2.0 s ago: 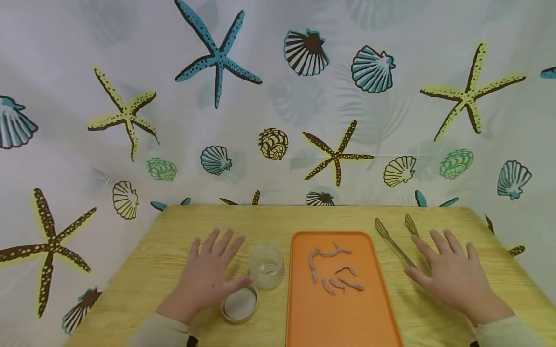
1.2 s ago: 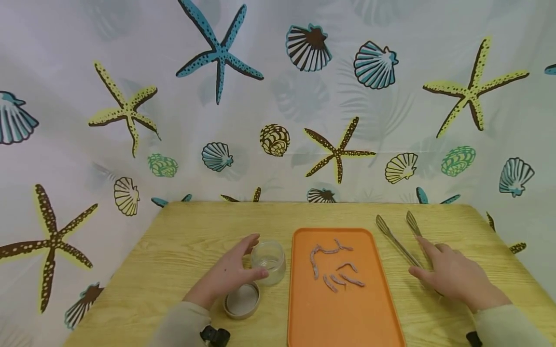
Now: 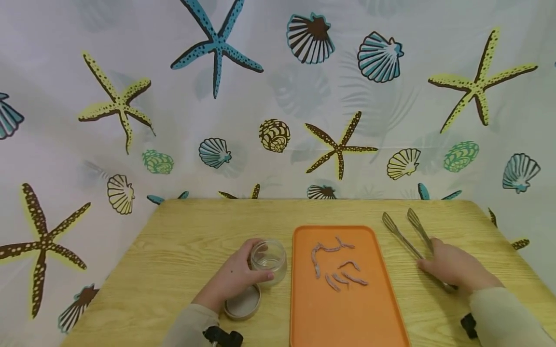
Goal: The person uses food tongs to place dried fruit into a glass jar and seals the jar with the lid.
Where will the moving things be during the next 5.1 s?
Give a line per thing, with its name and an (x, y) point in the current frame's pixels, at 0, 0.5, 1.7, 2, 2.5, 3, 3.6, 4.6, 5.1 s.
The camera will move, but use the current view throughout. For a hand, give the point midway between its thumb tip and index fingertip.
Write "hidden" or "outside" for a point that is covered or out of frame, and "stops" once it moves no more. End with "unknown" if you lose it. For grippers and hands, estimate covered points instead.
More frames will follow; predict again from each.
metal food tongs: (418, 245) (422, 240) (362, 254) (363, 253) (363, 249) (348, 245) (316, 246) (318, 249) (334, 245)
wavy dried fruit strip: (331, 250) (331, 250) hidden hidden (334, 243) (317, 237) (284, 239) hidden hidden
right hand: (395, 242) (398, 237) (351, 248) (352, 249) (353, 246) (340, 246) (315, 245) (312, 246) (328, 244)

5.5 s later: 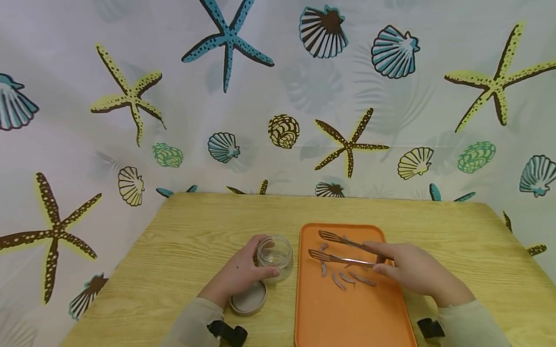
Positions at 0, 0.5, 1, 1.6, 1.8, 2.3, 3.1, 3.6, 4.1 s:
metal food tongs: (349, 253) (356, 252) (360, 251) (357, 246) (355, 242) (334, 244) (315, 249) (318, 247) (336, 241)
curved dried fruit strip: (322, 250) (322, 250) (331, 244) (329, 237) (327, 232) (304, 234) (285, 240) hidden hidden
short dried fruit piece: (324, 270) (324, 270) (334, 258) stops
right hand: (343, 247) (348, 247) (349, 247) (348, 243) (348, 241) (330, 244) (314, 247) (316, 245) (332, 241)

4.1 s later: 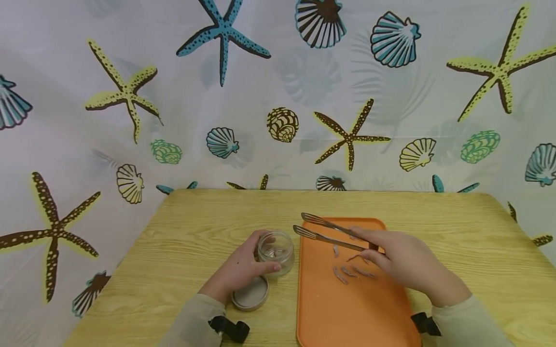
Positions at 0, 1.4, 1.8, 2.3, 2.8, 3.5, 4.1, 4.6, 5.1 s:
metal food tongs: (336, 235) (370, 249) (370, 247) (364, 238) (351, 238) (329, 247) (322, 251) stops
short dried fruit piece: (336, 251) (341, 245) (341, 241) (335, 230) (321, 230) (297, 240) (290, 243) hidden hidden
right hand: (332, 235) (360, 244) (360, 243) (355, 236) (344, 238) (325, 245) (319, 249) stops

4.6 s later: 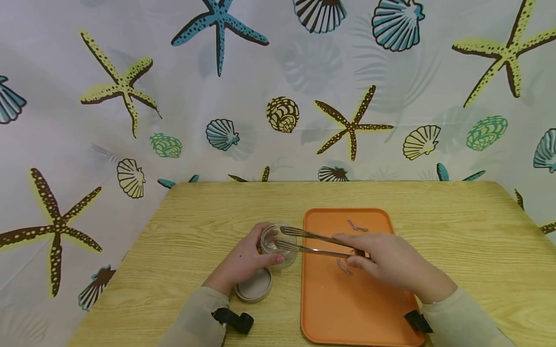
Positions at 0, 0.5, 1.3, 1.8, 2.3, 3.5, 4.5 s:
metal food tongs: (321, 245) (323, 244) (372, 222) (389, 231) (388, 230) (356, 228) (318, 240)
bent dried fruit strip: (356, 227) (356, 227) (356, 227) (356, 227) (358, 223) (325, 220) (284, 233)
right hand: (318, 242) (320, 241) (362, 222) (376, 229) (374, 229) (350, 228) (316, 239)

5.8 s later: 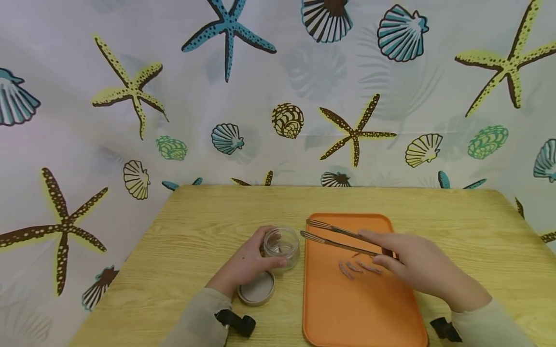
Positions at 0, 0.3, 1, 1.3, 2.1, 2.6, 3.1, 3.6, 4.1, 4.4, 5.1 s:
metal food tongs: (346, 240) (370, 245) (405, 260) (406, 259) (408, 258) (407, 260) (410, 262) (399, 255) (398, 256) (395, 254) (361, 241)
thin dark dried fruit strip: (364, 252) (364, 252) (364, 252) (363, 251) (366, 258) (366, 258) (366, 256) (359, 249) (360, 249) (358, 245) (328, 234)
long dried fruit strip: (371, 269) (371, 269) (371, 269) (371, 269) (372, 268) (370, 267) (367, 264) (380, 264) (386, 264) stops
right hand: (341, 240) (361, 243) (391, 256) (392, 257) (393, 255) (393, 256) (395, 258) (387, 254) (384, 253) (383, 252) (354, 241)

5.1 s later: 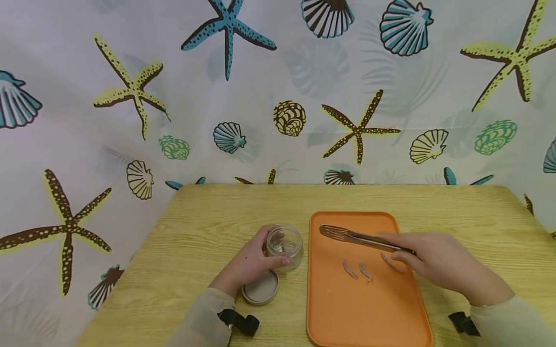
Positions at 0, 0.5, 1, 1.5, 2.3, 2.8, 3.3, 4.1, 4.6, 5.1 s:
metal food tongs: (365, 240) (326, 240) (319, 240) (336, 242) (368, 253) (368, 259) (371, 259) (389, 266) (383, 252) (357, 244)
thin dark dried fruit strip: (331, 232) (293, 236) hidden hidden hidden hidden hidden hidden hidden hidden
crescent dried fruit strip: (349, 270) (349, 270) (349, 270) (349, 270) (349, 270) (349, 270) (349, 270) (354, 263) (348, 244) (324, 236)
right hand: (357, 239) (322, 237) (315, 237) (330, 239) (359, 249) (360, 253) (363, 254) (378, 261) (374, 250) (350, 242)

